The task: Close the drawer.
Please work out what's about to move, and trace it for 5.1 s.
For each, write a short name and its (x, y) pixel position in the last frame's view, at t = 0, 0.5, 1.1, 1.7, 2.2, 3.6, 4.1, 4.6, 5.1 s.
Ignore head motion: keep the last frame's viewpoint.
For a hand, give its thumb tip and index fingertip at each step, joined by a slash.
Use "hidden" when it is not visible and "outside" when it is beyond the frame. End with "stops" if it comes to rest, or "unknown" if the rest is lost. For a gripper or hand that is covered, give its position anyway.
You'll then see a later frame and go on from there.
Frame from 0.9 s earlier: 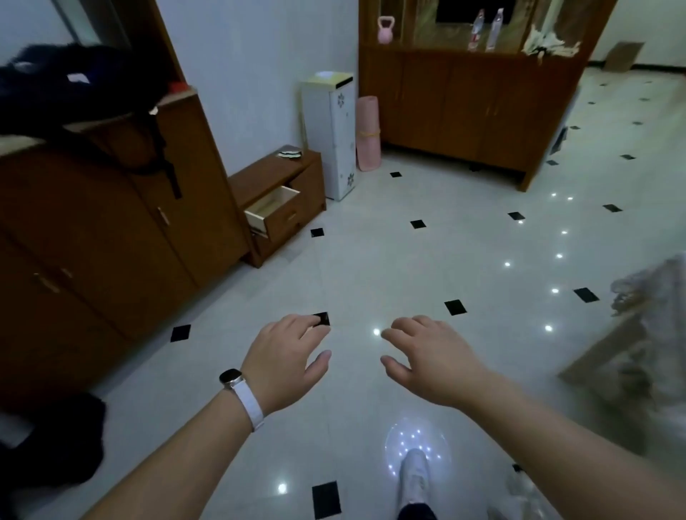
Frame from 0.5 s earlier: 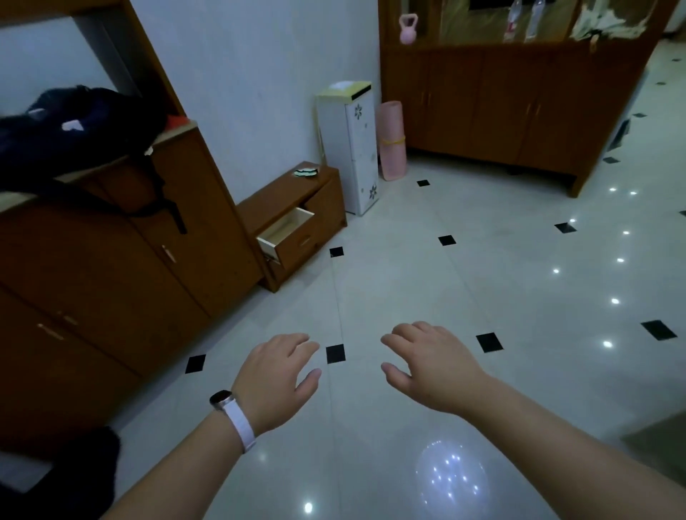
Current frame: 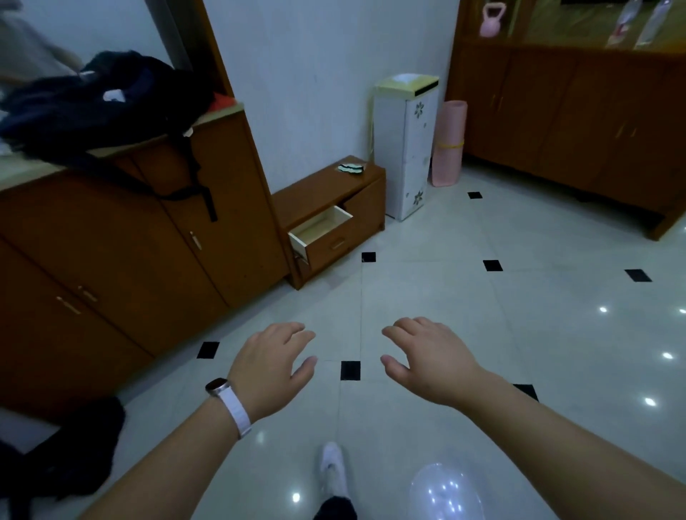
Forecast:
left hand: (311, 359)/(307, 342) (283, 243)/(284, 239) (291, 200)/(291, 200) (304, 168)/(305, 168) (304, 192)/(304, 194) (311, 219)/(308, 208) stops
right hand: (383, 356)/(384, 333) (325, 240)/(331, 229) (324, 197)/(330, 200) (332, 165)/(333, 169) (324, 188)/(325, 187) (319, 238)/(323, 230) (313, 232)/(318, 224) (316, 225)/(326, 216) (311, 222)/(326, 210)

